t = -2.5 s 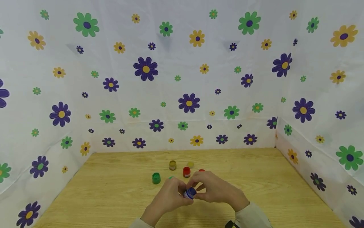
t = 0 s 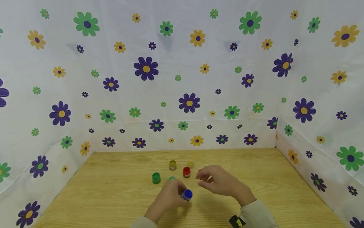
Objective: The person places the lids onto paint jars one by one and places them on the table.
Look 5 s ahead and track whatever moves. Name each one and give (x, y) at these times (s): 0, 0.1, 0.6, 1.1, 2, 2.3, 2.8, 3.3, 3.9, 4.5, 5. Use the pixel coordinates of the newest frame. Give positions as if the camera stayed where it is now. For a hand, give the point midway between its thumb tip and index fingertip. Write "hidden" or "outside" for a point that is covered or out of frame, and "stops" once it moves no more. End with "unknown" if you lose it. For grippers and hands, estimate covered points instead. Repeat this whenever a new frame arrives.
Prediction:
green paint jar: (156, 178) (156, 178) (156, 178) (156, 178) (156, 178) (156, 177) (157, 176) (154, 176) (158, 178) (179, 182) (189, 189)
green jar lid: (172, 179) (172, 179) (172, 179) (172, 179) (172, 179) (172, 179) (172, 179) hidden hidden (190, 173) (197, 179)
left hand: (183, 193) (185, 193) (190, 195) (185, 192) (152, 176) (154, 177) (154, 176) (152, 175) (156, 178) (177, 181) (186, 188)
right hand: (190, 178) (191, 178) (193, 177) (193, 178) (188, 181) (180, 179) (165, 173) (163, 175) (164, 175) (181, 172) (187, 178)

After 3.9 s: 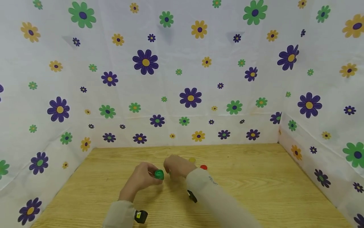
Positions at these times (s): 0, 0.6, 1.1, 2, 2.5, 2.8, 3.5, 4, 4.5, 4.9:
green paint jar: (159, 175) (181, 179) (191, 186) stops
green jar lid: hidden (192, 170) (199, 176) (194, 182) stops
left hand: (157, 175) (178, 178) (188, 185) stops
right hand: (166, 171) (183, 169) (189, 174) (185, 180) stops

